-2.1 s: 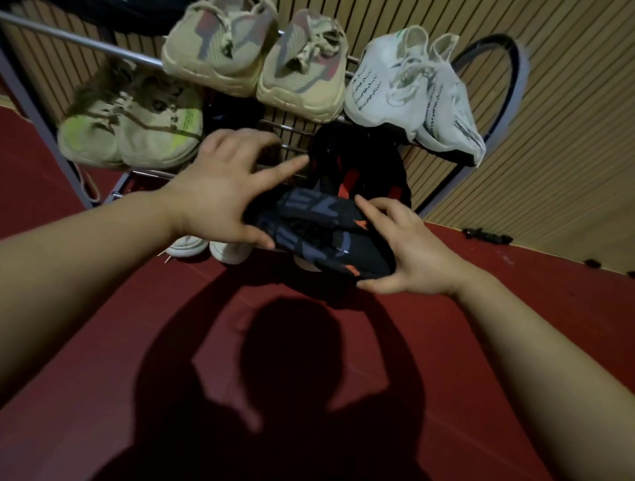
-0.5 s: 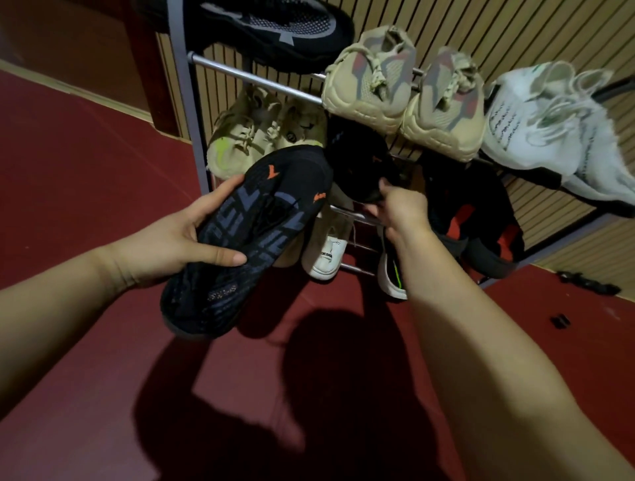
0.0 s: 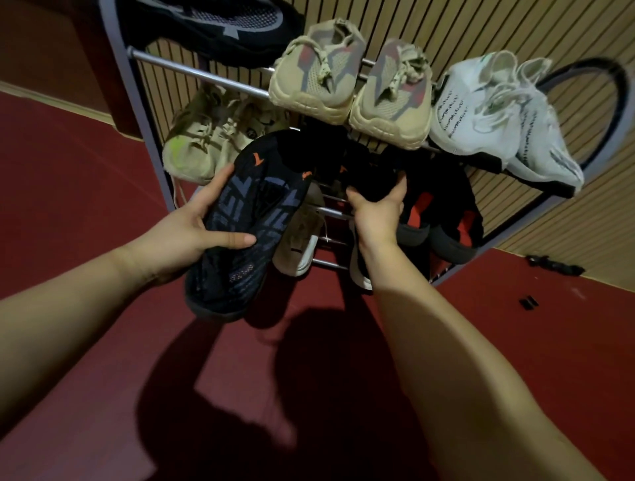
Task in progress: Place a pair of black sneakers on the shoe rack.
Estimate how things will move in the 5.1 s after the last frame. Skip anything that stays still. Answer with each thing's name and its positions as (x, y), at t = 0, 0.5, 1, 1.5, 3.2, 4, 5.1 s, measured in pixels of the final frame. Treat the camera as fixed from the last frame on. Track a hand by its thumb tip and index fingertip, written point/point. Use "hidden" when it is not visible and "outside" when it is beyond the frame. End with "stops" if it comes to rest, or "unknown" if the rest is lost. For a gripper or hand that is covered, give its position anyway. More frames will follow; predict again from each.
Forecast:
black sneaker with orange marks: (248, 223) (241, 226) (263, 217) (258, 227) (309, 184) (307, 176) (319, 171)
black sneaker with orange marks: (362, 174) (356, 170) (392, 194) (392, 187) (357, 193) (351, 189) (360, 182)
left hand: (252, 240)/(240, 159) (242, 239)/(228, 167) (259, 227)/(237, 158) (254, 239)/(236, 164) (327, 174)/(311, 133) (300, 241)/(293, 169) (311, 216)/(302, 183)
right hand: (349, 192)/(398, 180) (343, 184)/(385, 174) (412, 213)/(431, 216) (392, 208)/(459, 200) (370, 160)/(375, 151) (321, 237)/(362, 197) (334, 220)/(369, 195)

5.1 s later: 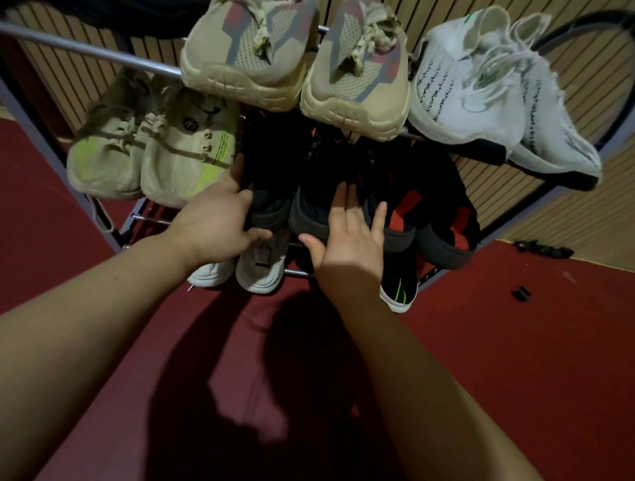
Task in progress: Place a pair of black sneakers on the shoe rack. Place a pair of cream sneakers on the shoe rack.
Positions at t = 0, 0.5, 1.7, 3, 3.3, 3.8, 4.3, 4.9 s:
black sneaker with orange marks: (270, 174) (278, 168) (274, 154) stops
cream sneaker with lime patch: (190, 147) (190, 147) (190, 147) (246, 183) (267, 278) (193, 291) (103, 304) outside
left hand: (271, 228)/(258, 186) (279, 224)/(270, 175) (182, 263)/(178, 155) (158, 240)/(122, 118) (213, 311)/(255, 166) (229, 330)/(244, 191) (118, 331)/(118, 199) outside
right hand: (300, 231)/(342, 195) (301, 229)/(313, 167) (254, 206)/(279, 149) (304, 197)/(348, 159) (361, 287)/(352, 186) (325, 226)/(349, 186) (191, 202)/(233, 166) (86, 180)/(144, 163)

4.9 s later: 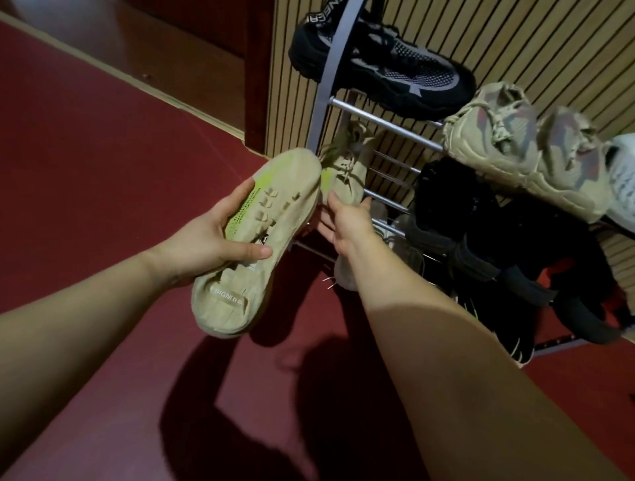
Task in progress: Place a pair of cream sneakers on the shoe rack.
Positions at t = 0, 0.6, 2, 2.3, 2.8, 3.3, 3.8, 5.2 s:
cream sneaker with lime patch: (258, 238) (292, 239) (334, 335) (308, 359) (308, 370) (312, 365) (297, 328) (347, 200)
cream sneaker with lime patch: (345, 167) (376, 190) (366, 407) (365, 409) (364, 379) (369, 373) (361, 331) (392, 214)
left hand: (275, 262)/(258, 179) (302, 252)/(287, 180) (336, 352)/(333, 280) (317, 374)/(305, 301) (320, 412)/(295, 338) (303, 417)/(290, 345) (275, 397)/(264, 315) (326, 262)/(326, 184)
right hand: (326, 194)/(352, 189) (380, 208)/(398, 234) (389, 340)/(398, 309) (356, 368)/(386, 337) (335, 406)/(369, 356) (340, 415)/(354, 370) (337, 377)/(351, 332) (351, 266)/(378, 211)

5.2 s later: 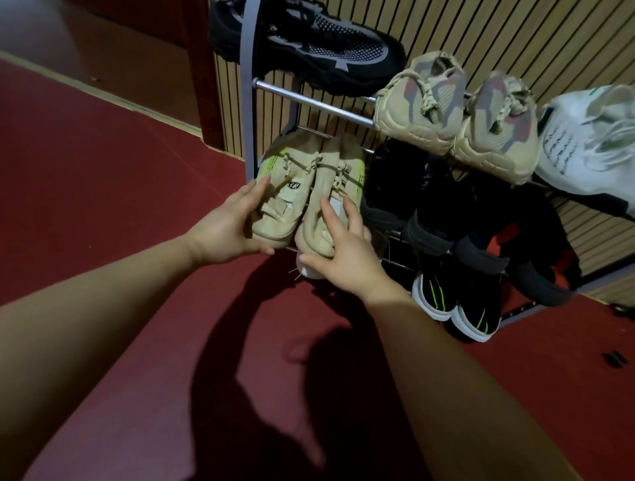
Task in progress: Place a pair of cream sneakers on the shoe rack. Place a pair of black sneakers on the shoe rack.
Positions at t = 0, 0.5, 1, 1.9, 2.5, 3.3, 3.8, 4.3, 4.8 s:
cream sneaker with lime patch: (286, 186) (293, 165) (296, 159) (289, 156) stops
cream sneaker with lime patch: (332, 196) (339, 172) (338, 168) (339, 160) stops
black and grey mesh sneaker: (310, 48) (310, 48) (310, 48) (310, 48) (310, 48) (301, 48) (307, 21) (386, 8) outside
left hand: (273, 252)/(266, 172) (282, 210)/(277, 144) (279, 199)/(279, 142) (243, 165)/(235, 136) outside (343, 8)/outside outside outside outside
right hand: (297, 253)/(321, 195) (306, 207)/(322, 171) (313, 203)/(319, 171) (298, 210)/(301, 151) (330, 12)/outside (334, 89)/outside (351, 52)/outside (425, 37)/outside outside

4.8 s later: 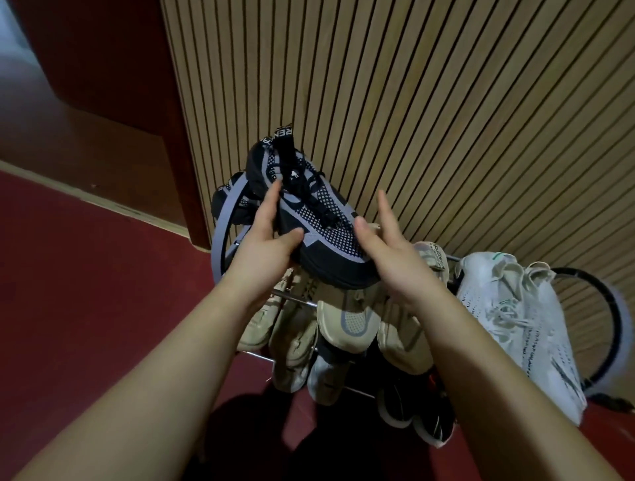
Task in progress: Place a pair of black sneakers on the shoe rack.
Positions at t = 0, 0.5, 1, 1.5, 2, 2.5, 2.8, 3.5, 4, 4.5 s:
black and grey mesh sneaker: (313, 216) (269, 188) (231, 191) (219, 190) (247, 196) (300, 216) (301, 213) (353, 225) (380, 290) (385, 299)
black and grey mesh sneaker: (238, 198) (272, 206) (293, 211) (281, 202) (306, 216) (360, 245) (357, 242) (306, 258) (306, 258) (360, 242)
left hand: (299, 230)/(280, 176) (259, 236)/(236, 165) (222, 236)/(196, 159) (209, 230)/(186, 158) (237, 238)/(215, 169) (284, 252)/(280, 188) (288, 251)/(277, 182) (312, 213)/(271, 179) (335, 277)/(329, 258) (308, 256)/(294, 254)
right hand: (350, 217)/(380, 183) (323, 194)/(338, 170) (299, 233)/(312, 177) (295, 222)/(305, 168) (312, 239)/(335, 180) (377, 277)/(389, 212) (372, 262)/(370, 198) (402, 241)/(389, 213) (434, 268)/(423, 257) (336, 325)/(354, 247)

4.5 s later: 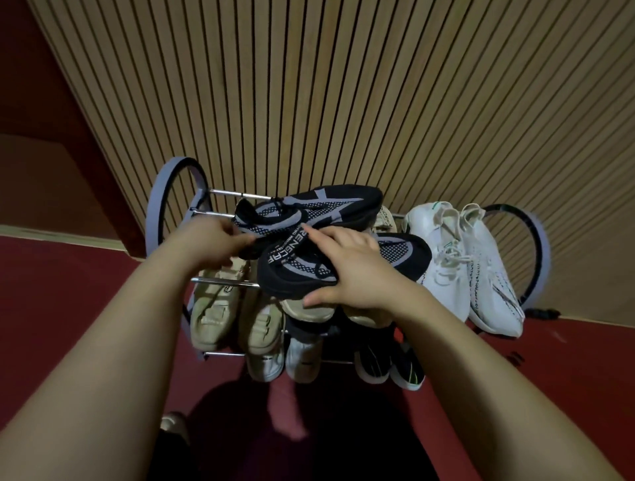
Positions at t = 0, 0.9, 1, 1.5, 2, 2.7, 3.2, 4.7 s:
black and grey mesh sneaker: (342, 263) (344, 230) (342, 223) (342, 226) (321, 225) (289, 208) (355, 179) (264, 226)
black and grey mesh sneaker: (308, 211) (290, 210) (283, 207) (250, 221) (216, 224) (214, 228) (208, 232) (211, 226)
beige sneaker with grey and pink panels: (309, 307) (309, 307) (309, 307) (309, 307) (309, 307) (300, 270) (295, 249) (325, 238)
left hand: (257, 235)/(242, 237) (280, 245)/(267, 217) (277, 248)/(256, 221) (260, 268)/(215, 217) (236, 269)/(188, 229) (221, 282)/(183, 233) (293, 237)/(270, 222) (216, 283)/(209, 229)
right hand: (298, 298)/(302, 217) (321, 277)/(285, 239) (330, 274)/(286, 246) (275, 260)/(311, 216) (269, 256)/(284, 216) (251, 261)/(257, 217) (321, 239)/(326, 191) (228, 272)/(235, 227)

